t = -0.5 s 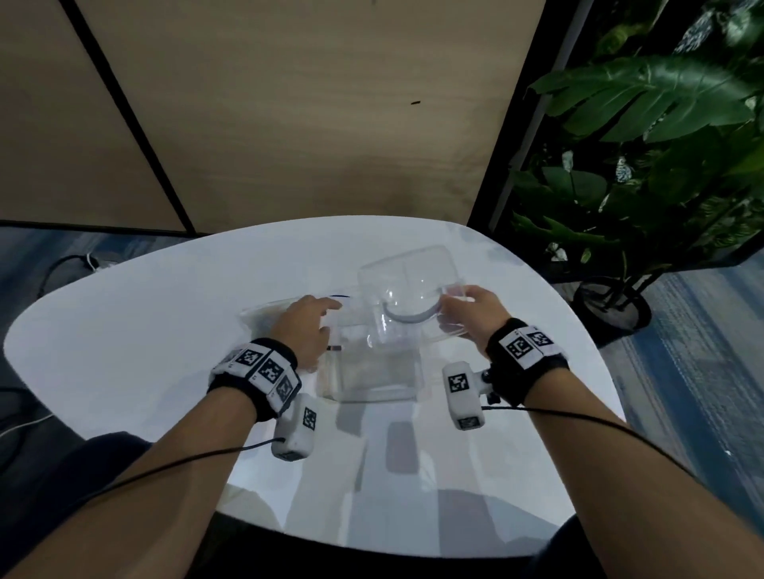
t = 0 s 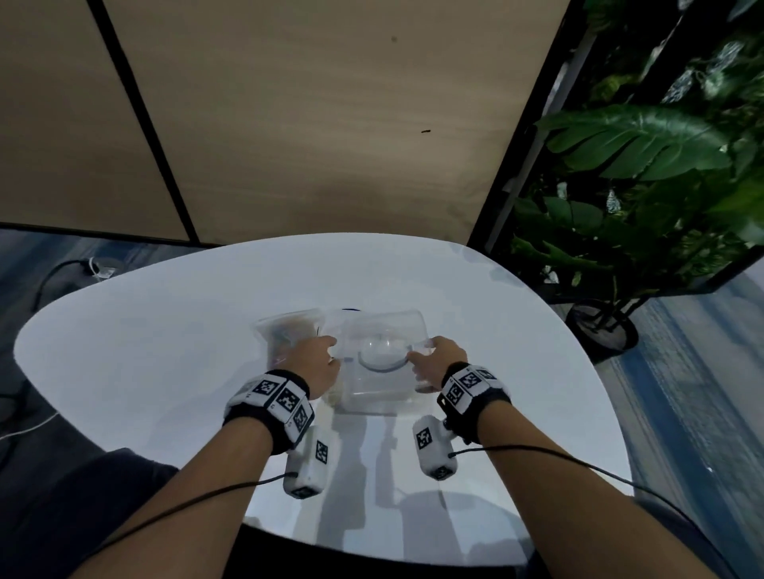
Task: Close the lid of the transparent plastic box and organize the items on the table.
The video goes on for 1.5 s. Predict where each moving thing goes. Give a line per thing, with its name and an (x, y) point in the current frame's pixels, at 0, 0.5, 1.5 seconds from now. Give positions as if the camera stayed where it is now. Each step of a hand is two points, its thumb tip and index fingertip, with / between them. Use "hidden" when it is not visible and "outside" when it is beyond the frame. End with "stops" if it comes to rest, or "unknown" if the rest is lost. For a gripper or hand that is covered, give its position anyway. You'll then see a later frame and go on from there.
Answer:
transparent plastic lid: (382, 347) (383, 373) (392, 362)
left hand: (334, 358)/(333, 342) (339, 384)/(332, 365) (353, 366)/(346, 352)
right hand: (407, 350)/(416, 353) (426, 382)/(434, 366) (442, 357)/(438, 354)

